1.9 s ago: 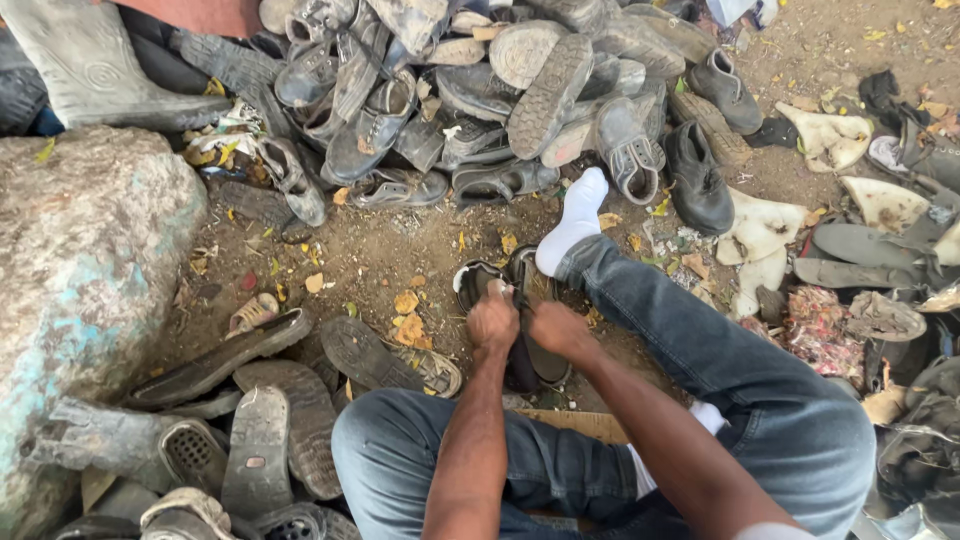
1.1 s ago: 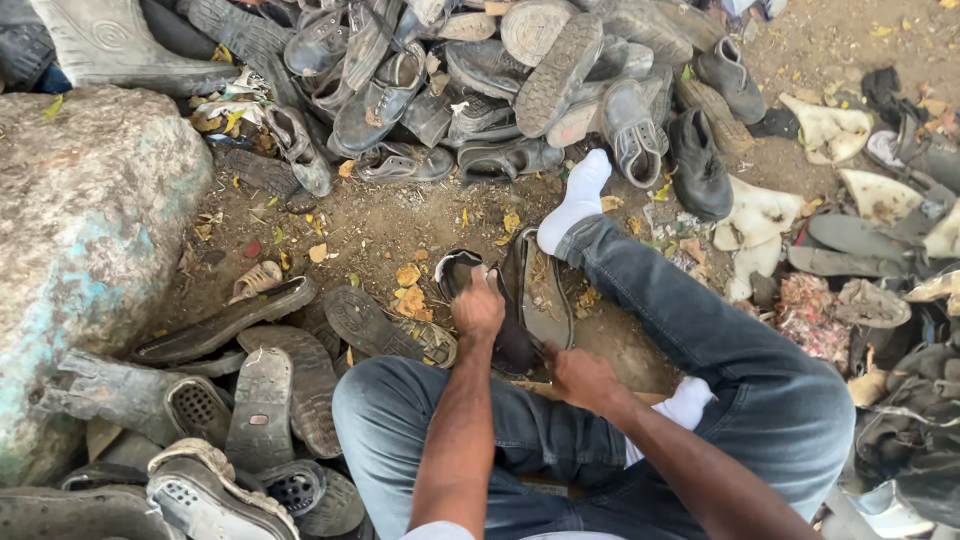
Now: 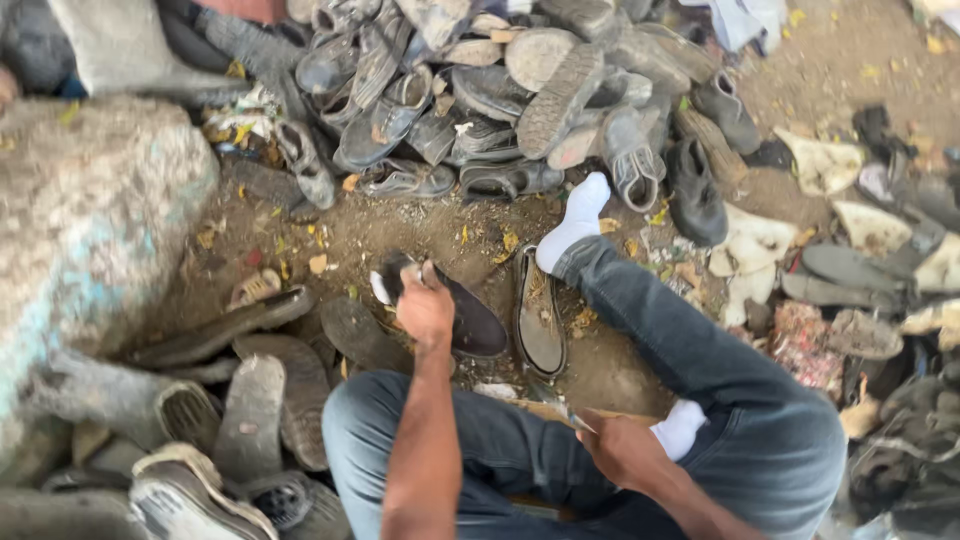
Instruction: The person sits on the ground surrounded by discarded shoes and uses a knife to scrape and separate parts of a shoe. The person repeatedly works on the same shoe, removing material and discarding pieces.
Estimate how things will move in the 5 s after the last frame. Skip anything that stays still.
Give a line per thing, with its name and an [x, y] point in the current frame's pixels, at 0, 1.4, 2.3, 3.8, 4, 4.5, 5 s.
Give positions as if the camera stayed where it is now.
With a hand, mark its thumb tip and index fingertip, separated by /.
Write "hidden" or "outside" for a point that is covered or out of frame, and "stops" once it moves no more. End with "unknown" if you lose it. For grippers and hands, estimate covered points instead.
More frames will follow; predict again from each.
knife: [564, 411] [540, 350] [577, 305] [559, 315] [560, 319] [542, 298] [548, 326]
dark sole with pale rim: [538, 312] [538, 312] [186, 445] hidden hidden hidden hidden
small black shoe: [510, 180] [510, 180] [510, 180] [510, 271] [528, 291] stops
left hand: [439, 267]/[429, 273] [813, 445]/[812, 390] [303, 418]/[311, 403] [510, 301]/[500, 295] [525, 312]/[523, 305] stops
right hand: [580, 432]/[576, 409] [547, 368]/[548, 351] [576, 337]/[584, 312] [565, 346]/[572, 321] [567, 354]/[575, 327] [557, 329]/[559, 305] [561, 356]/[562, 336]

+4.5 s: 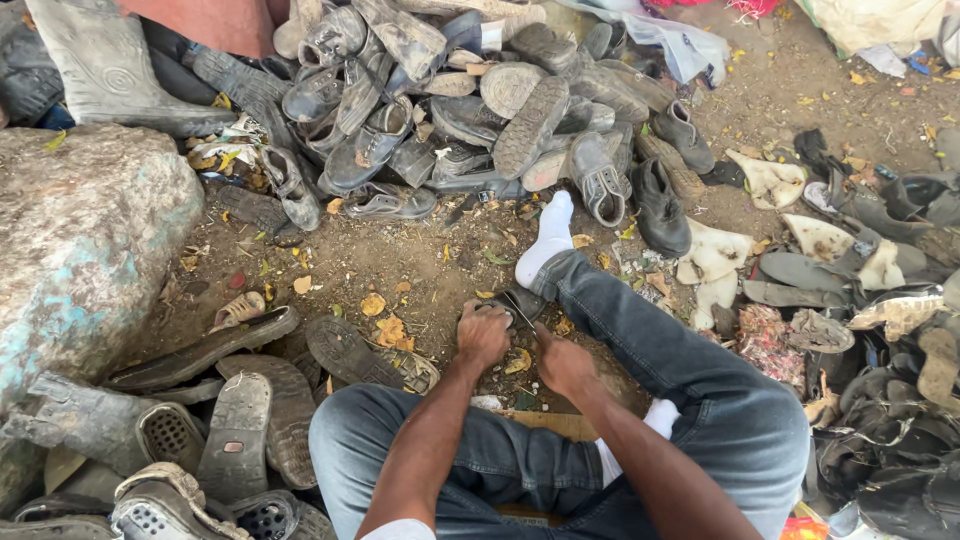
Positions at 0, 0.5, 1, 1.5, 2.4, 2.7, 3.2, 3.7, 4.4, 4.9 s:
knife: [522, 314] [529, 341] [520, 337] [501, 339] [498, 370] [514, 373] [520, 368] [529, 344] [521, 372] [522, 346]
small black shoe: [511, 307] [511, 310] [510, 308] [509, 309] [509, 314] [525, 313] [501, 295] [503, 281] stops
left hand: [506, 332]/[505, 327] [510, 334]/[504, 329] [508, 323]/[503, 313] [505, 313]/[497, 303] [483, 333]/[480, 332] [504, 328]/[503, 327] [513, 328]/[509, 333] [534, 306]/[527, 302] [526, 296]/[525, 296] [512, 276]/[514, 274]
right hand: [537, 343]/[538, 321] [542, 370]/[543, 351] [525, 351]/[523, 368] [503, 355]/[499, 354] [492, 375]/[488, 378] [507, 378]/[502, 379] [514, 366]/[512, 367] [522, 345]/[522, 343] [517, 369]/[519, 364] [513, 360]/[512, 356]

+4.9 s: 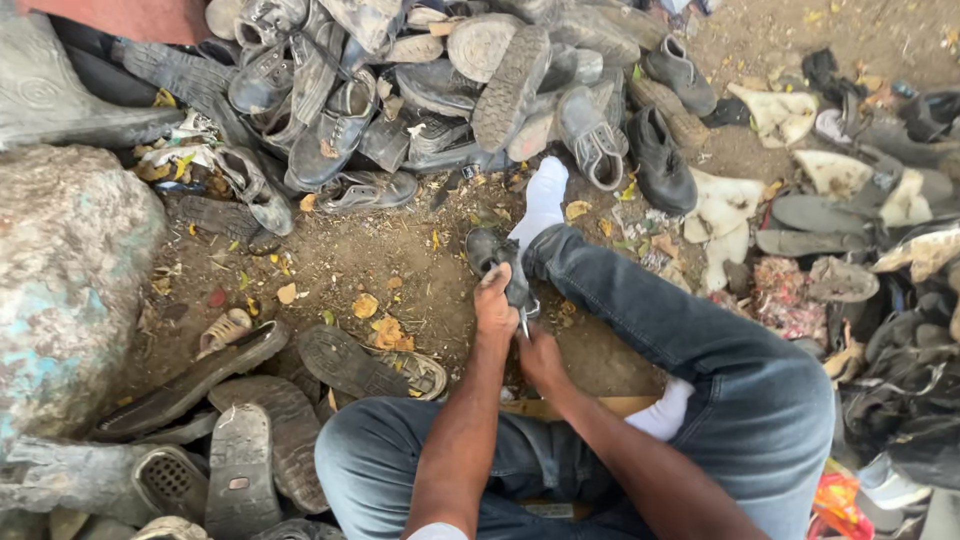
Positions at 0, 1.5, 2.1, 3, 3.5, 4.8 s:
knife: [525, 324] [515, 309] [523, 302] [503, 320] [512, 335] [500, 358]
small black shoe: [498, 264] [465, 277] [469, 301] [470, 294] [475, 286] [481, 287]
left hand: [506, 254]/[508, 252] [503, 260]/[489, 262] [507, 273]/[499, 276] [470, 263]/[466, 262] [487, 300]/[472, 292] [489, 285]/[484, 284]
right hand: [517, 340]/[515, 336] [514, 325]/[515, 321] [524, 316]/[521, 305] [510, 345]/[512, 326] [508, 341]/[505, 327] [498, 371]/[500, 361]

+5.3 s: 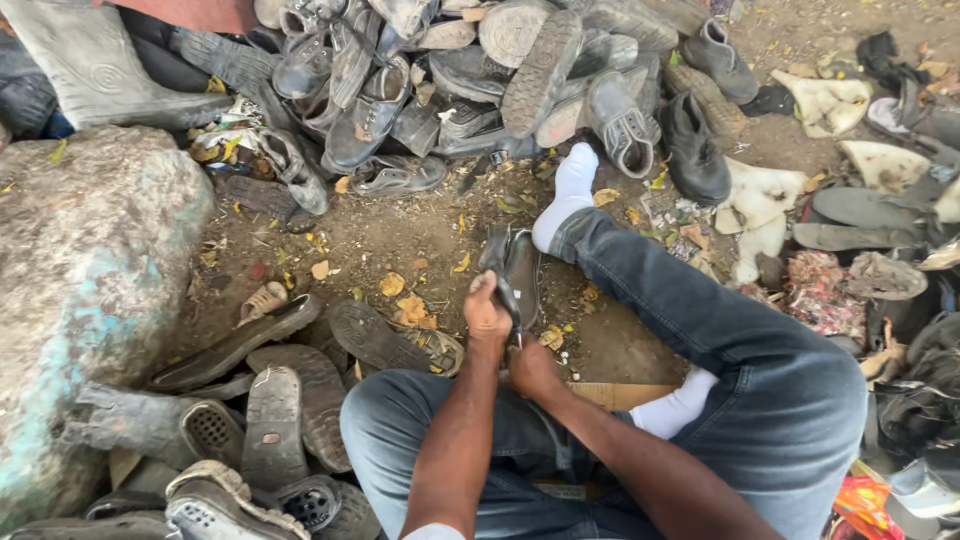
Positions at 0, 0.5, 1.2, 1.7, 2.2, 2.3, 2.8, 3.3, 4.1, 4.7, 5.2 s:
knife: [519, 337] [510, 296] [525, 313] [536, 326] [527, 337] [522, 334] [514, 327] [535, 288] [653, 101] [529, 247] [569, 271]
small black shoe: [499, 276] [478, 266] [455, 282] [469, 272] [468, 271] [454, 268] hidden hidden hidden hidden hidden
grey lace-up shoe: [619, 125] [619, 125] [619, 125] [619, 125] [619, 125] [619, 125] [619, 125] [619, 125] [615, 109] [480, 254] [514, 264]
left hand: [488, 262]/[490, 268] [489, 280]/[464, 273] [465, 287]/[446, 283] [481, 274]/[457, 270] [477, 275]/[458, 279] [450, 272]/[435, 282] [870, 425]/[931, 359] [496, 277]/[485, 295] [413, 338]/[407, 328] [475, 291]/[459, 285] [493, 300]/[496, 297]
right hand: [516, 363]/[519, 356] [514, 306]/[514, 288] [502, 349]/[503, 344] [535, 341]/[532, 326] [530, 345]/[524, 320] [535, 351]/[531, 327] [525, 348]/[520, 328] [543, 311]/[544, 291] [614, 127]/[627, 120] [502, 282]/[513, 279] [567, 302]/[565, 307]

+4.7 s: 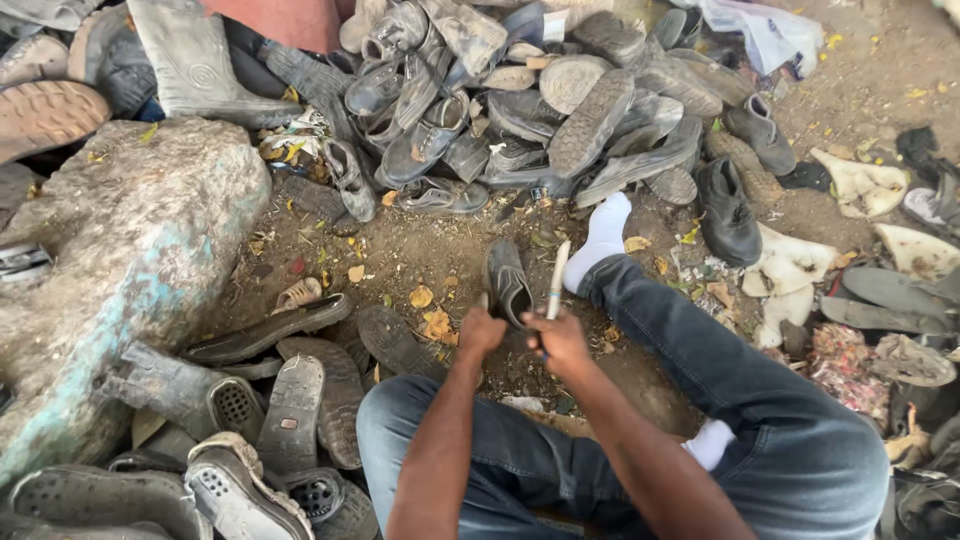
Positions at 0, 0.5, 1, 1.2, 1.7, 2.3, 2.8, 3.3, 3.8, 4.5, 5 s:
knife: [557, 282] [593, 311] [557, 326] [555, 326] [551, 328] [543, 331] [534, 339] [524, 359] [557, 369] [573, 382] [581, 370]
grey lace-up shoe: [509, 282] [540, 296] [545, 288] [545, 291] [540, 294] [537, 294] [536, 294] [539, 295] [550, 312] [570, 309] [579, 313]
left hand: [498, 317]/[482, 309] [514, 328]/[517, 326] [528, 323]/[523, 321] [531, 322]/[529, 319] [524, 324]/[525, 306] [532, 320]/[527, 307] [530, 320]/[527, 309] [538, 315]/[530, 306] [575, 347]/[570, 341] [596, 327]/[587, 323] [610, 305]/[608, 301]
right hand: [526, 312]/[537, 311] [587, 341]/[584, 346] [584, 358]/[581, 336] [558, 337]/[562, 328] [563, 366]/[567, 328] [554, 358]/[555, 337] [537, 351]/[530, 356] [520, 367]/[519, 371] [550, 365]/[548, 365] [564, 390]/[567, 384] [569, 383]/[568, 381]

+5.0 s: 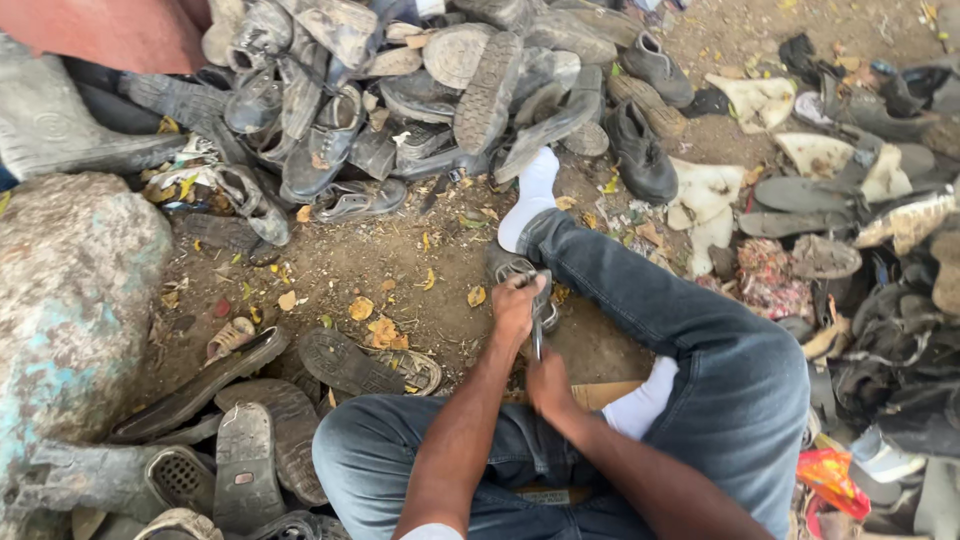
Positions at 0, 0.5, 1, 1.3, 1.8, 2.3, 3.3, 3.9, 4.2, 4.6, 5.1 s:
knife: [537, 339] [534, 341] [531, 342] [536, 345] [518, 294] [513, 304] [503, 355] [528, 338] [522, 352] [507, 375] [511, 348]
grey lace-up shoe: [519, 285] [524, 283] [529, 289] [523, 286] [470, 294] [467, 300] [486, 283] [490, 289] [487, 286] [478, 290] [475, 288]
left hand: [547, 270]/[545, 266] [542, 244]/[541, 240] [530, 297]/[537, 283] [524, 317]/[518, 312] [516, 268]/[507, 269] [509, 266]/[501, 265] [510, 306]/[478, 266] [507, 278]/[476, 265] [502, 272]/[472, 267] [491, 262]/[466, 271] [478, 260]/[474, 285]
right hand: [528, 354]/[527, 352] [518, 338]/[514, 328] [516, 340]/[518, 336] [528, 354]/[530, 356] [511, 294]/[511, 285] [505, 315]/[507, 317] [509, 371]/[513, 367] [523, 349]/[528, 353] [514, 363]/[520, 364] [510, 387]/[511, 390] [500, 348]/[511, 346]

